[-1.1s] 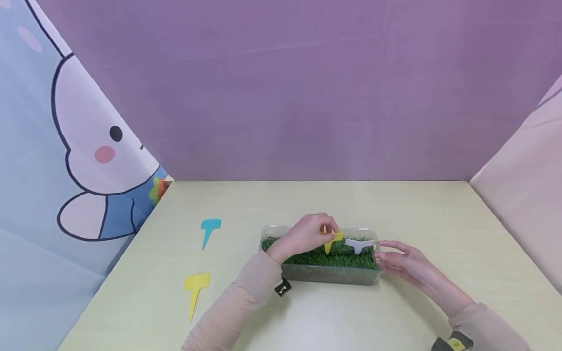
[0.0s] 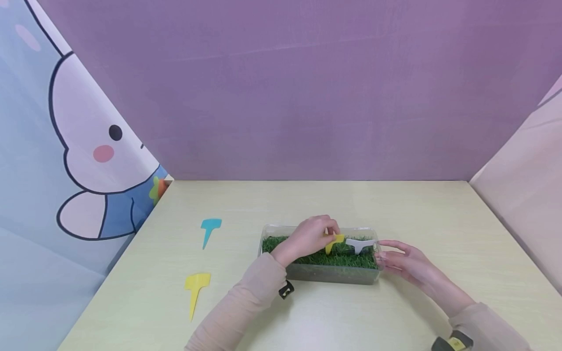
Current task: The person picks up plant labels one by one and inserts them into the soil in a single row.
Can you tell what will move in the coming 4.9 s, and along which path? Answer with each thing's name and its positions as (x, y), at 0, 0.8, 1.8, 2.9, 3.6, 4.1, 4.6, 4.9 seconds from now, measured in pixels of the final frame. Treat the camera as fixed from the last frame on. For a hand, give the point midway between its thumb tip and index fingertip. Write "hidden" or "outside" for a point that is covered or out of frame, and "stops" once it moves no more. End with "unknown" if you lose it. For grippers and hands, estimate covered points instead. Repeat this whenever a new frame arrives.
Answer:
left hand: (337, 239) (335, 238) (335, 242) (326, 240) (301, 241) (282, 239) (265, 242) (254, 244)

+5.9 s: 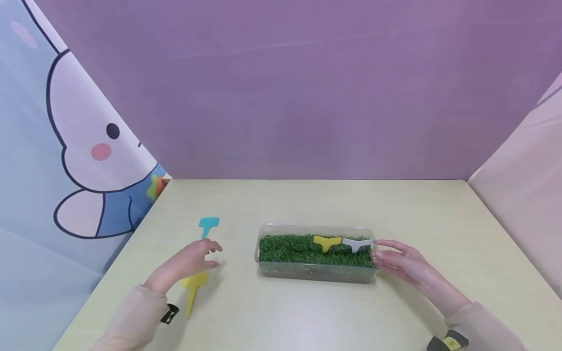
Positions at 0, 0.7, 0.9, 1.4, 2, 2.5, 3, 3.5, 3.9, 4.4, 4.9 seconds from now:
yellow T-shaped plant label: (193, 285) (193, 285) (193, 285) (193, 285) (196, 283) (196, 283) (196, 283) (197, 279) (204, 274) (215, 263) (228, 253)
left hand: (218, 260) (202, 270) (200, 272) (198, 278) (197, 280) (196, 281) (196, 281) (202, 273) (211, 269) (219, 258) (232, 247)

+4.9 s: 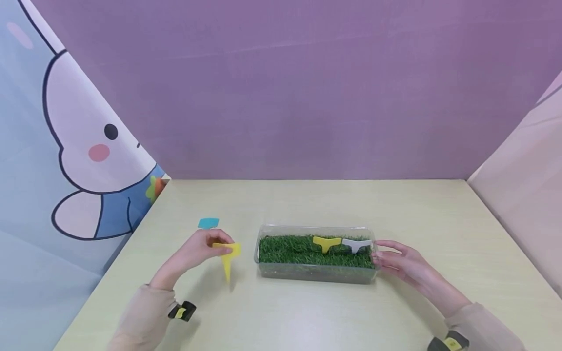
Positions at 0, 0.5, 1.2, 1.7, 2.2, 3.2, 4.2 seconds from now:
yellow T-shaped plant label: (227, 256) (244, 246) (264, 231) (278, 229) (287, 230) (295, 236) (299, 241)
left hand: (231, 248) (247, 238) (267, 223) (280, 223) (289, 226) (298, 233) (302, 239)

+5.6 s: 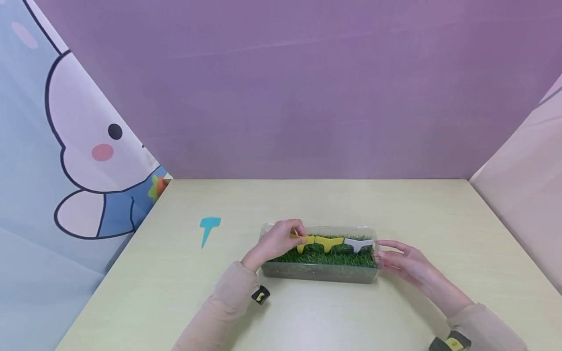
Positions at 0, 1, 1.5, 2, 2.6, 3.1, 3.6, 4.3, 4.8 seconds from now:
left hand: (305, 242) (299, 236) (284, 229) (263, 228) (236, 226) (221, 225) (213, 221) stops

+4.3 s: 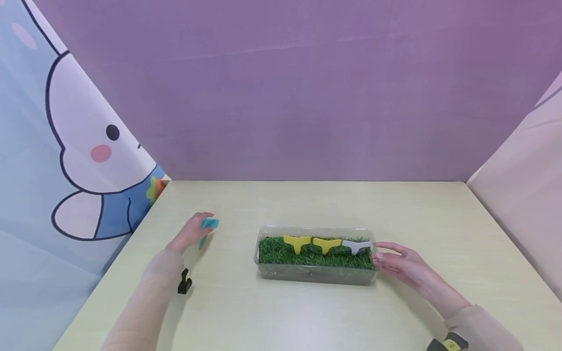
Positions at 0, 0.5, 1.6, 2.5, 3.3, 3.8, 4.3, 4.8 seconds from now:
teal T-shaped plant label: (209, 225) (210, 226) (209, 227) (205, 230) (203, 231) (206, 229) (212, 226) (221, 224)

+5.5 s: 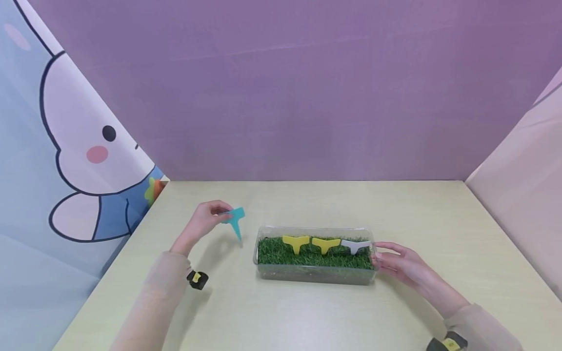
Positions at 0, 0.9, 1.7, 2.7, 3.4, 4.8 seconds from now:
teal T-shaped plant label: (234, 219) (247, 212) (262, 224) (268, 235) (268, 240) hidden
left hand: (231, 213) (242, 208) (258, 219) (264, 232) (264, 237) unknown

